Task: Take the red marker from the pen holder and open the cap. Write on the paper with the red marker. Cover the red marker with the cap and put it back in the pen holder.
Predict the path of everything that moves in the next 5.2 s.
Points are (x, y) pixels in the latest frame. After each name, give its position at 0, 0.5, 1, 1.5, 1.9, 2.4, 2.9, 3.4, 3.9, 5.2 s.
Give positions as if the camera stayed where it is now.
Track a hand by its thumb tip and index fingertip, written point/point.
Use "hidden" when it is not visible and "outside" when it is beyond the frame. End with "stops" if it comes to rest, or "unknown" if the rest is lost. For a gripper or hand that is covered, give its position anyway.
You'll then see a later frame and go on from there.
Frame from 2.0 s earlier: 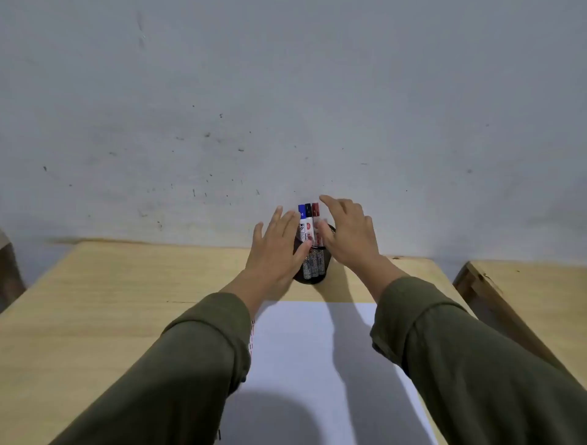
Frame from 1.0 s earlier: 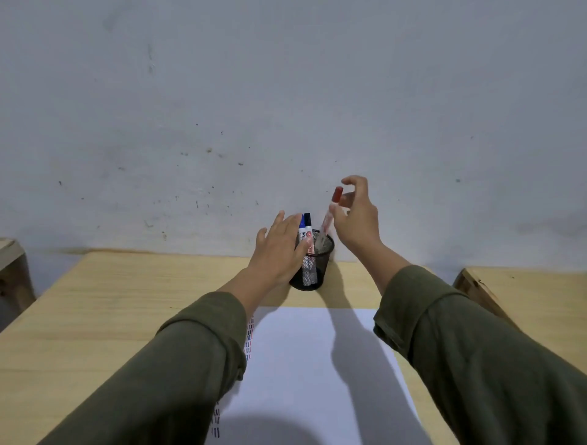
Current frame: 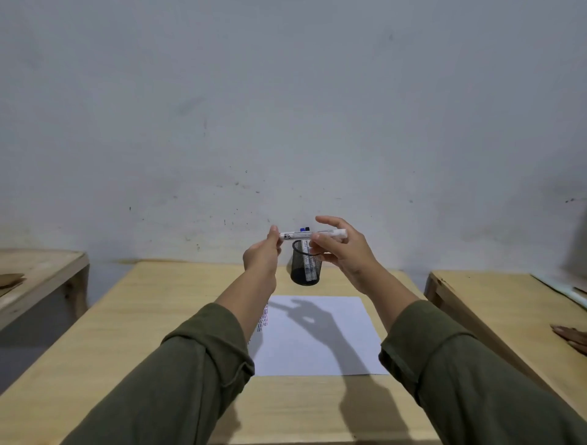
red marker: (313, 235) (328, 236) (325, 256) (296, 295) (290, 307) (289, 315) (285, 318) (284, 318) (289, 316) (305, 285)
red marker cap: (301, 225) (289, 230) (254, 273) (226, 309) (226, 311) (231, 313) (231, 313) (231, 313) (231, 313) (274, 283)
left hand: (277, 225)/(284, 239) (284, 226)/(292, 220) (248, 243)/(251, 251) (236, 305)/(234, 304) (239, 311)/(229, 297) (242, 331)/(211, 316) (242, 332)/(211, 317) (242, 332)/(211, 317) (237, 326)/(215, 307) (268, 279)/(274, 279)
right hand: (312, 236)/(313, 221) (312, 222)/(299, 226) (309, 248)/(301, 248) (281, 294)/(276, 291) (275, 304)/(272, 304) (276, 317)/(274, 315) (272, 320)/(270, 318) (271, 321)/(269, 321) (278, 318)/(274, 316) (289, 281)/(283, 279)

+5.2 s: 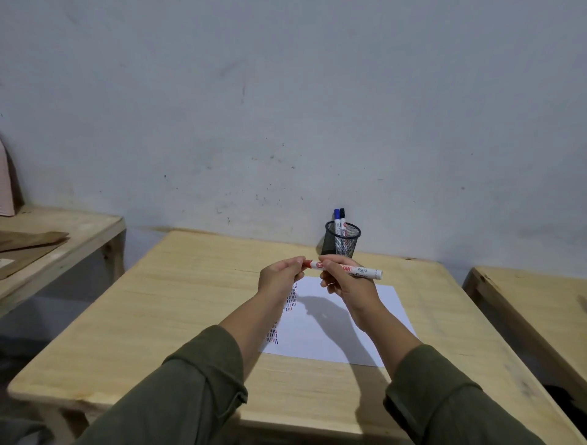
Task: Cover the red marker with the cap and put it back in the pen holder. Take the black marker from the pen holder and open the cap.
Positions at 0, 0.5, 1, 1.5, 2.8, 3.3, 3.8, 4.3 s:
red marker: (345, 270) (360, 263) (345, 262) (371, 215) (344, 237) stops
black marker: (343, 233) (343, 233) (343, 233) (343, 233) (343, 233) (346, 221) (354, 215) (338, 222)
red marker cap: (306, 264) (320, 257) (356, 221) (386, 190) (342, 213) stops
black marker cap: (342, 213) (342, 213) (342, 213) (342, 213) (342, 213) (351, 204) (341, 185) (310, 211)
left hand: (300, 259)/(306, 260) (318, 255)/(321, 253) (340, 219)/(336, 216) (340, 223)/(328, 213) (339, 227)/(331, 218) (340, 226)/(326, 216) (333, 188)/(336, 183) (307, 207)/(309, 212)
right hand: (323, 263)/(317, 261) (338, 256)/(329, 255) (350, 253)/(352, 257) (366, 218)/(390, 177) (344, 220)/(340, 203) (347, 211)/(357, 195) (344, 193)/(356, 181) (347, 225)/(347, 212)

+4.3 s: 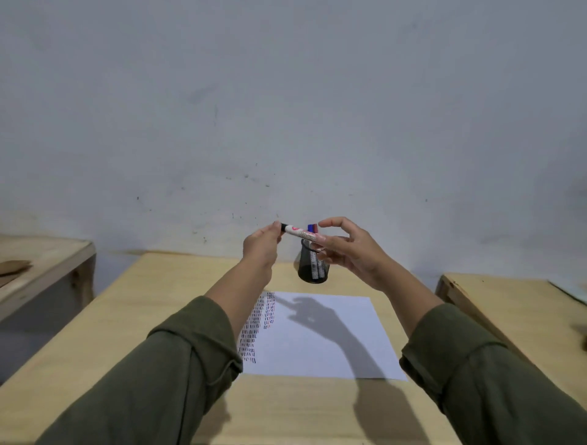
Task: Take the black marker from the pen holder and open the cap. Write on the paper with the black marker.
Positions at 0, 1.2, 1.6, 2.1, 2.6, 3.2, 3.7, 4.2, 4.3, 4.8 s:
black marker: (310, 237) (312, 256) (309, 295) (305, 313) (301, 315) (300, 317) (300, 318) (304, 313) (305, 309) (310, 269)
black marker cap: (283, 228) (269, 248) (230, 298) (233, 318) (234, 320) (234, 320) (234, 320) (234, 317) (233, 312) (267, 271)
left hand: (280, 224)/(282, 228) (264, 241)/(268, 244) (237, 297)/(235, 298) (241, 317)/(234, 305) (252, 330)/(226, 306) (252, 330)/(225, 307) (252, 329)/(226, 307) (236, 313)/(238, 303) (235, 310)/(239, 305) (264, 268)/(267, 266)
right hand: (317, 240)/(317, 227) (300, 254)/(292, 252) (295, 295)/(291, 288) (287, 310)/(284, 305) (283, 318)/(280, 315) (281, 319)/(279, 317) (282, 322)/(280, 319) (286, 311)/(282, 312) (289, 306)/(284, 306) (293, 267)/(287, 264)

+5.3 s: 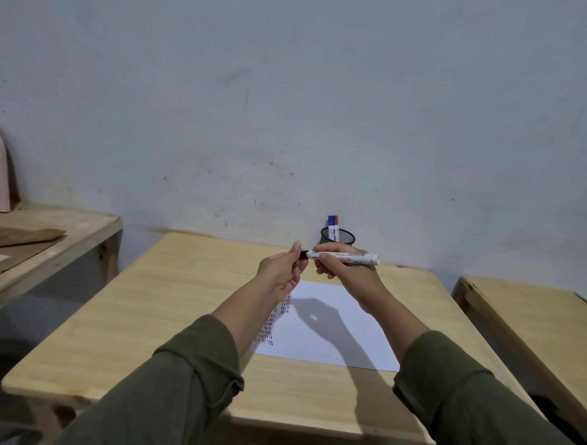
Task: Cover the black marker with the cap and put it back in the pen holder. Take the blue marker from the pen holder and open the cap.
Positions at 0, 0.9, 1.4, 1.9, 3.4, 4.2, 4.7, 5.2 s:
black marker: (341, 257) (347, 247) (357, 209) (346, 223) (338, 243) stops
blue marker: (331, 234) (331, 234) (331, 234) (331, 234) (337, 229) (328, 232) (332, 265) (340, 275)
black marker cap: (304, 255) (327, 221) (365, 191) (348, 208) hidden (341, 221) stops
blue marker cap: (331, 220) (331, 220) (331, 220) (331, 220) (340, 216) (305, 221) (294, 258) (299, 259)
left hand: (301, 244)/(305, 252) (326, 218)/(332, 213) (333, 229)/(321, 218) (332, 234)/(322, 224) (333, 233)/(325, 222) (302, 210)/(305, 216) (292, 240)/(293, 255) (298, 257)/(307, 257)
right hand: (320, 255)/(313, 251) (348, 233)/(332, 226) (354, 216)/(367, 180) (344, 229)/(345, 201) (335, 222)/(340, 206) (333, 232)/(336, 215) (336, 265)/(334, 254) (330, 264)/(323, 263)

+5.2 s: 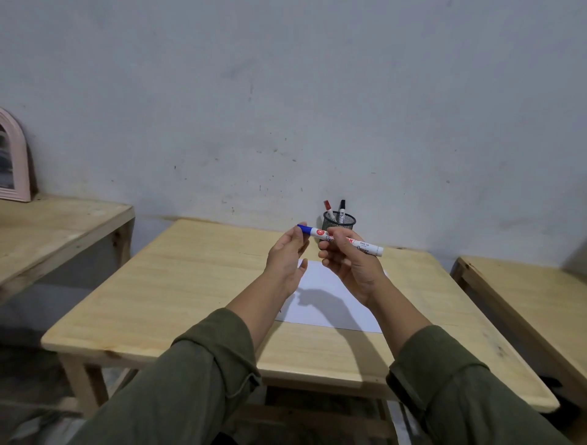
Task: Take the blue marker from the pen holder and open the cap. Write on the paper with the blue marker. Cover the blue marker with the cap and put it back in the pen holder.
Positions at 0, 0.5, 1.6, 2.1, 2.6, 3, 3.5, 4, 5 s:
blue marker: (342, 239) (340, 242) (340, 270) (330, 271) (326, 277) (325, 277) (327, 276) (331, 267) (356, 227)
blue marker cap: (305, 229) (303, 231) (264, 275) (265, 280) (265, 280) (265, 280) (265, 280) (281, 263) (318, 224)
left hand: (303, 229)/(312, 228) (294, 228)/(305, 225) (269, 275)/(266, 273) (273, 287)/(246, 274) (274, 289)/(246, 274) (274, 289)/(247, 274) (275, 288)/(248, 272) (262, 269)/(269, 270) (314, 215)/(320, 218)
right hand: (333, 232)/(326, 232) (331, 232)/(322, 236) (318, 272)/(317, 268) (313, 276)/(311, 272) (310, 280)/(307, 278) (308, 280)/(306, 278) (311, 279)/(308, 276) (315, 264)/(310, 261) (336, 225)/(327, 220)

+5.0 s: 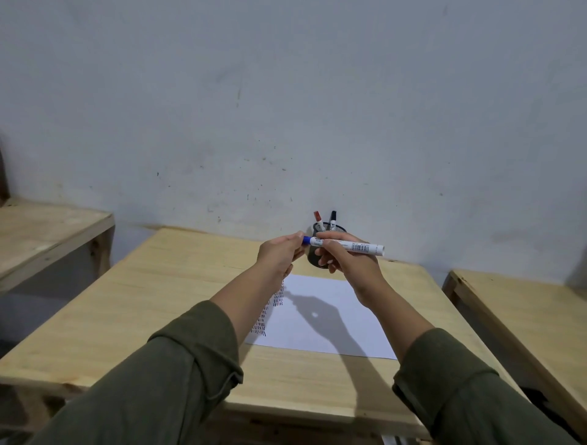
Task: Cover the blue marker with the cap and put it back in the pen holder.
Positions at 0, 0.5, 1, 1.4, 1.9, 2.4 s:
blue marker: (345, 246) (352, 246) (334, 245) (343, 218) (336, 213) (327, 228)
blue marker cap: (305, 240) (312, 239) (310, 220) (344, 189) (345, 193) (327, 210)
left hand: (301, 232)/(308, 234) (310, 234)/(311, 235) (309, 214)/(307, 214) (323, 207)/(321, 199) (319, 229)/(314, 221) (320, 229)/(314, 222)
right hand: (324, 243)/(315, 238) (331, 240)/(321, 236) (341, 233)/(332, 238) (341, 221)/(353, 191) (337, 216)/(345, 182) (326, 227)/(323, 203)

